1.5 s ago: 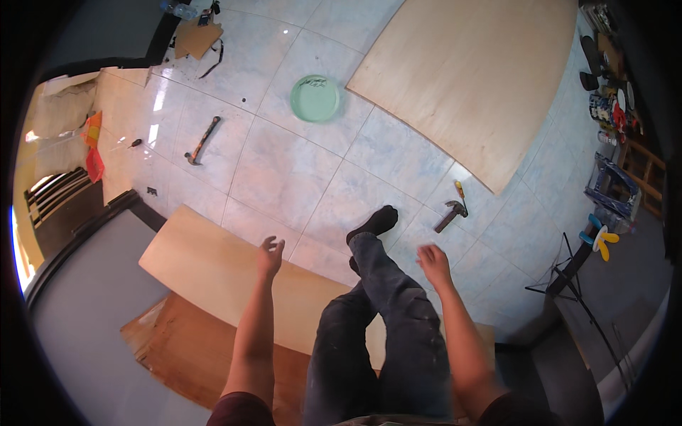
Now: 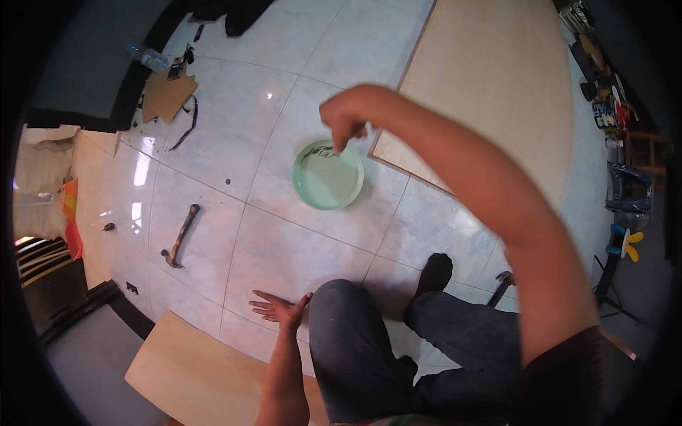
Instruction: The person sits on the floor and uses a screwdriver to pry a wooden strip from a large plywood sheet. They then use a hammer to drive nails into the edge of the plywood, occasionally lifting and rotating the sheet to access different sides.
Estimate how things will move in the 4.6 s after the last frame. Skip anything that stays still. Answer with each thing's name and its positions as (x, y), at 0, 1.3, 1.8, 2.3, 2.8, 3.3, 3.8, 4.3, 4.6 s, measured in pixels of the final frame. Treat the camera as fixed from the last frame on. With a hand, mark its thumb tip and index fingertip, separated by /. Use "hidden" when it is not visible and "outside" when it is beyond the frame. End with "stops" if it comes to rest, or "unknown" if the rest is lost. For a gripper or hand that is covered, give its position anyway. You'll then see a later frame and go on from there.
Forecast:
small metal nail: hidden hidden hidden (353, 147) (360, 176) (367, 183) (368, 162) (397, 158) (405, 156)
left hand: (310, 297)/(252, 293) (330, 159)/(322, 164) (323, 158)/(319, 162) (363, 147)/(358, 145) (365, 176)/(362, 170) (377, 183)/(375, 178) (374, 162)/(371, 155) (401, 158)/(398, 152) (406, 156)/(403, 149)
right hand: (340, 160)/(346, 143) (501, 142)/(507, 132) (521, 194)/(523, 176) (509, 210)/(509, 191) (532, 215)/(540, 189) (556, 363)/(566, 348) (520, 312)/(526, 300) (490, 295)/(497, 293) (495, 287)/(496, 288)

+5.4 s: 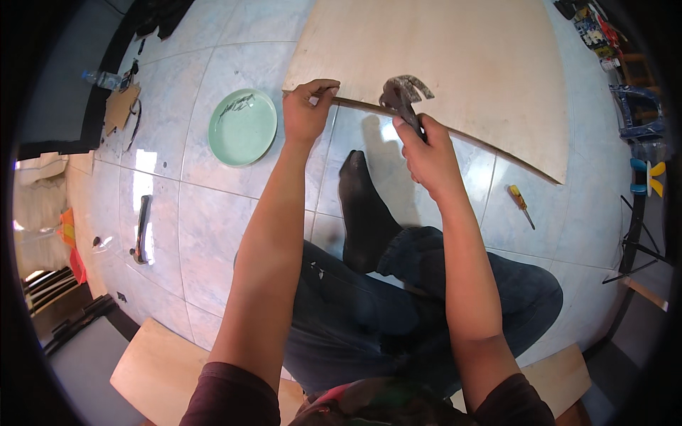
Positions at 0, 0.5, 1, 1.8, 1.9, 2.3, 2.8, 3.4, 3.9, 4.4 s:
dark-handled claw hammer: (406, 104) (406, 106) (378, 101) (380, 102) (381, 101) (364, 95) (347, 86) (351, 82) stops
right hand: (397, 123)/(405, 137) (396, 117)/(397, 122) (373, 117)/(380, 104) (375, 117)/(386, 102) (376, 117)/(387, 100) (358, 110)/(369, 93) (347, 104)/(358, 95) stops

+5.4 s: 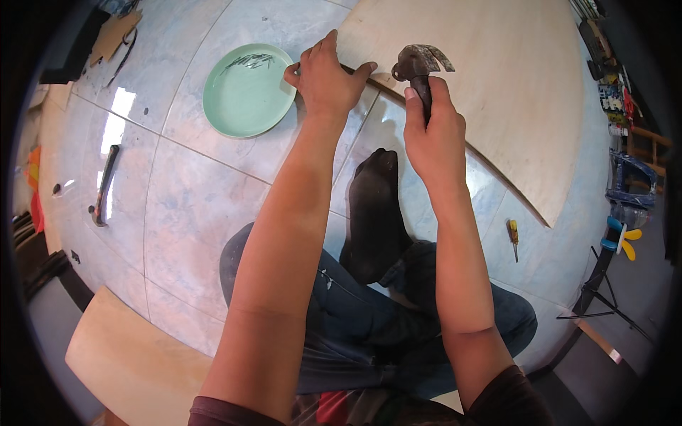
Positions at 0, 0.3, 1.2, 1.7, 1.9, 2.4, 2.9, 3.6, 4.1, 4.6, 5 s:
dark-handled claw hammer: (420, 79) (411, 75) (465, 157) (456, 156) (457, 147) (440, 84) (450, 126) (424, 79) (423, 66) (411, 78) (421, 76)
left hand: (372, 69)/(331, 35) (371, 69)/(332, 35) (384, 81)/(381, 76) (381, 78)/(381, 76) (381, 78)/(382, 76) (366, 74)/(362, 61) (365, 78)/(352, 20) (365, 74)/(339, 27) (369, 75)/(350, 31) (372, 74)/(341, 29) (378, 75)/(338, 31)
right hand: (413, 92)/(420, 91) (404, 93)/(414, 89) (457, 169)/(458, 164) (449, 168)/(453, 159) (448, 161)/(451, 152) (431, 101)/(440, 96) (432, 137)/(441, 142) (413, 96)/(427, 106) (407, 84)/(423, 94) (402, 94)/(417, 100) (406, 93)/(422, 98)

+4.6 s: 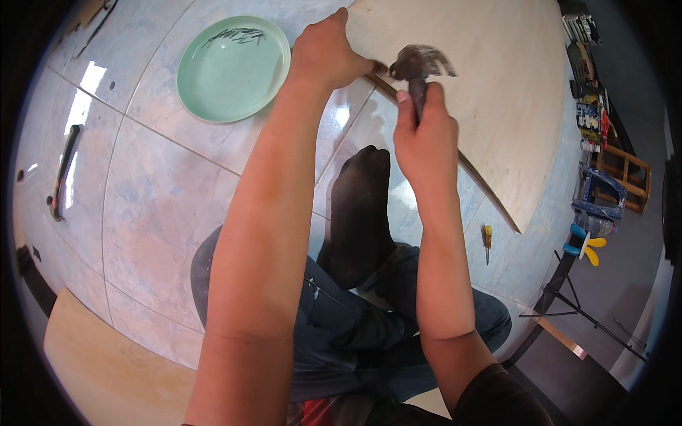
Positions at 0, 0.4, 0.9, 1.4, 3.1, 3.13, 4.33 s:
dark-handled claw hammer: (417, 78) (429, 78) (409, 76) (418, 72) (468, 208) (468, 209) (443, 192)
left hand: (368, 68)/(341, 16) (374, 69)/(338, 16) (368, 65)/(340, 19) (368, 65)/(340, 18) (364, 79)/(338, 17) (363, 78)/(337, 17) (244, 76)/(232, 52)
right hand: (405, 93)/(419, 101) (411, 93)/(425, 100) (399, 94)/(415, 101) (407, 90)/(422, 99) (457, 215)/(459, 213) (456, 216)/(457, 215) (435, 208)/(452, 200)

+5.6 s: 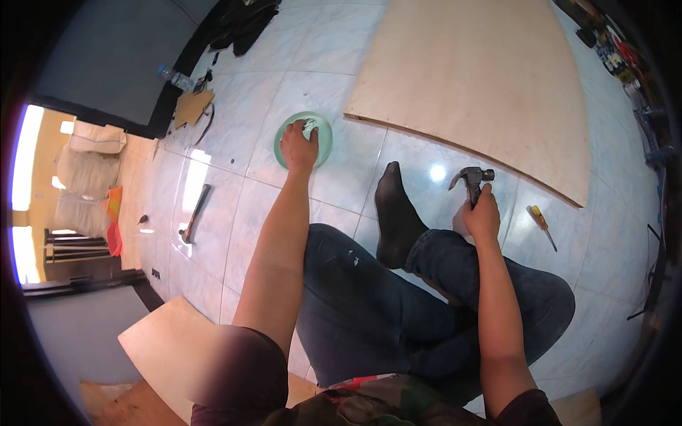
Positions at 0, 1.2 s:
left hand: (315, 132)/(304, 126) (291, 132)/(288, 125)

